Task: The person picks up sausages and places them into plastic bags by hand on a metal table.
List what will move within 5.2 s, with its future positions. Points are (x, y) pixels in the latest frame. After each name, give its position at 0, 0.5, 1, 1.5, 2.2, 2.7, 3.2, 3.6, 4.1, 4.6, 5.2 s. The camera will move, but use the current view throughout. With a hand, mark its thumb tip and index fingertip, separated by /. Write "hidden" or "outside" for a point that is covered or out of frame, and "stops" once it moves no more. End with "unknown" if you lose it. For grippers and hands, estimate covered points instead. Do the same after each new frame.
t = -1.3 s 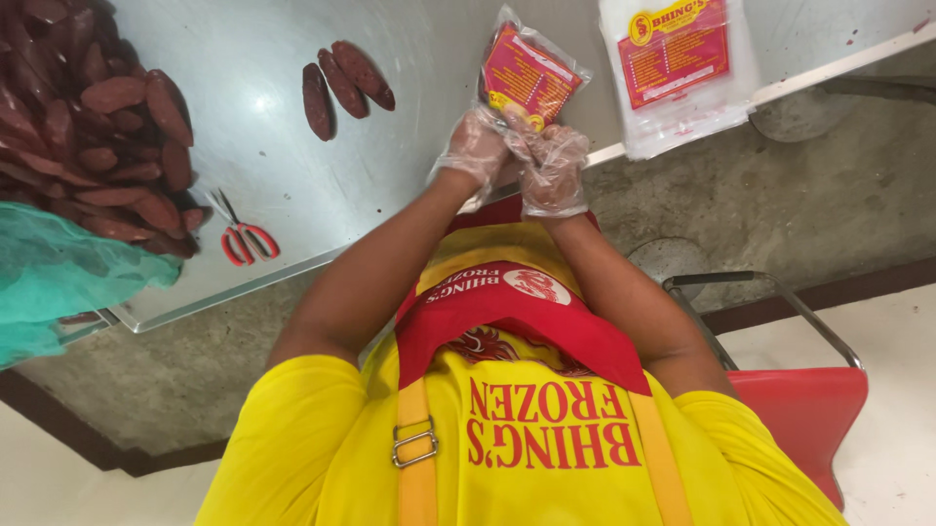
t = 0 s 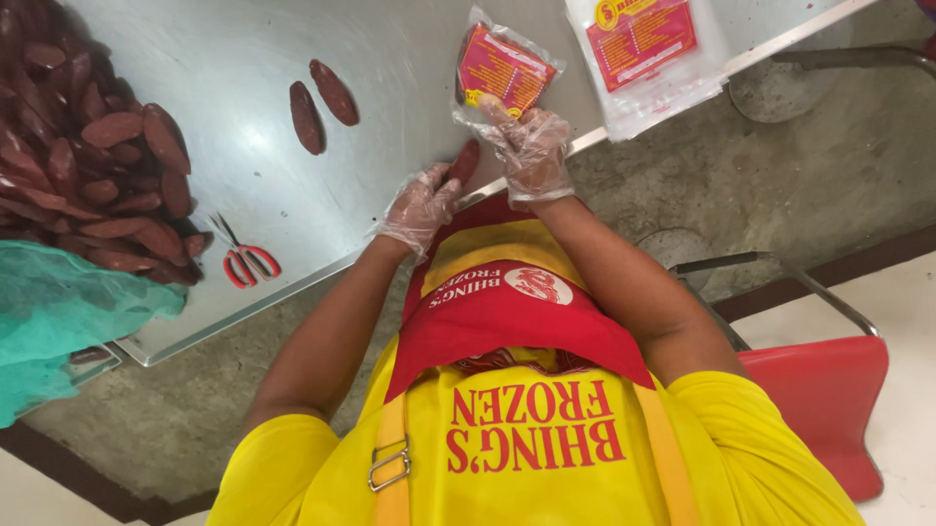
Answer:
filled plastic bag with red and yellow label: (502, 76) (502, 70) (512, 68) (493, 78) (515, 88) (524, 81) (509, 92) (495, 108) (478, 124) stops
dark red sausage slice: (333, 92) (333, 92) (364, 120) hidden hidden hidden hidden hidden hidden hidden hidden
dark red sausage slice: (306, 117) (306, 117) (306, 117) (306, 117) (292, 137) (472, 176) hidden hidden hidden hidden hidden
left hand: (458, 181)/(457, 166) (456, 116)/(436, 117) (372, 129)/(366, 129) (467, 121)/(478, 131) (318, 144)/(295, 110) (475, 177)/(481, 155) (463, 136)/(476, 127) (452, 129)/(448, 126) (465, 152)/(466, 124) (478, 139)/(482, 129) (459, 153)/(462, 132)
right hand: (490, 132)/(485, 102) (488, 125)/(484, 97) (494, 113)/(492, 87) (477, 134)/(462, 109) (495, 123)/(500, 93) (490, 131)/(484, 105) (466, 147)/(461, 124) (479, 164)/(457, 145) (513, 164)/(503, 152) (515, 164)/(515, 155) (511, 164)/(507, 159)

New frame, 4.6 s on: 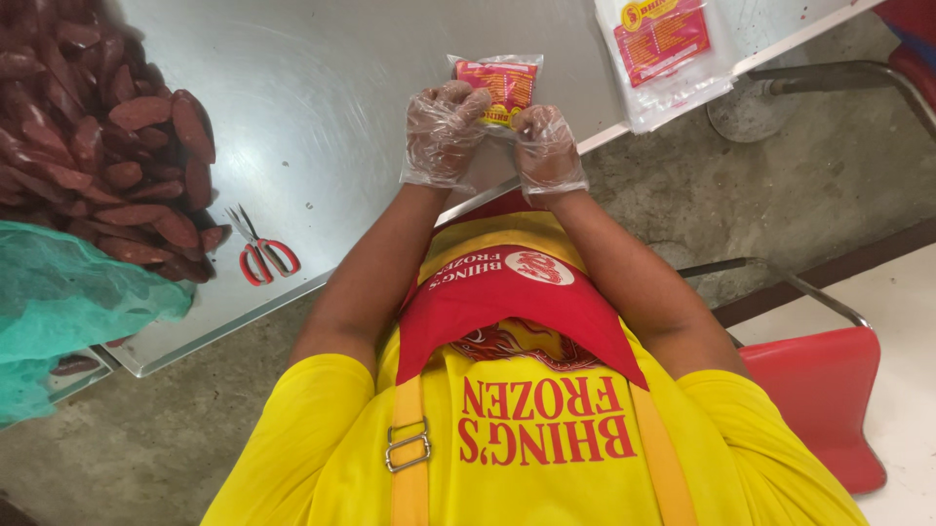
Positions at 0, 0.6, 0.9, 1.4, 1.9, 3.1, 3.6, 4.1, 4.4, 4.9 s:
filled plastic bag with red and yellow label: (496, 92) (490, 94) (493, 91) (509, 100) (561, 57) (512, 99) (495, 129) (516, 117) (542, 108) outside
left hand: (484, 110)/(490, 98) (463, 128)/(469, 103) (467, 124)/(475, 97) (456, 109)/(479, 97) (579, 37)/(569, 43) (498, 28)/(505, 52) (474, 132)/(476, 136) (499, 122)/(512, 89) (532, 96)/(548, 69) (580, 7)/outside
right hand: (521, 138)/(522, 127) (516, 139)/(513, 131) (526, 132)/(517, 119) (534, 93)/(531, 95) (620, 22)/outside (510, 69)/(515, 62) (496, 134)/(481, 120) (509, 80)/(505, 49) (550, 70)/(546, 42) outside

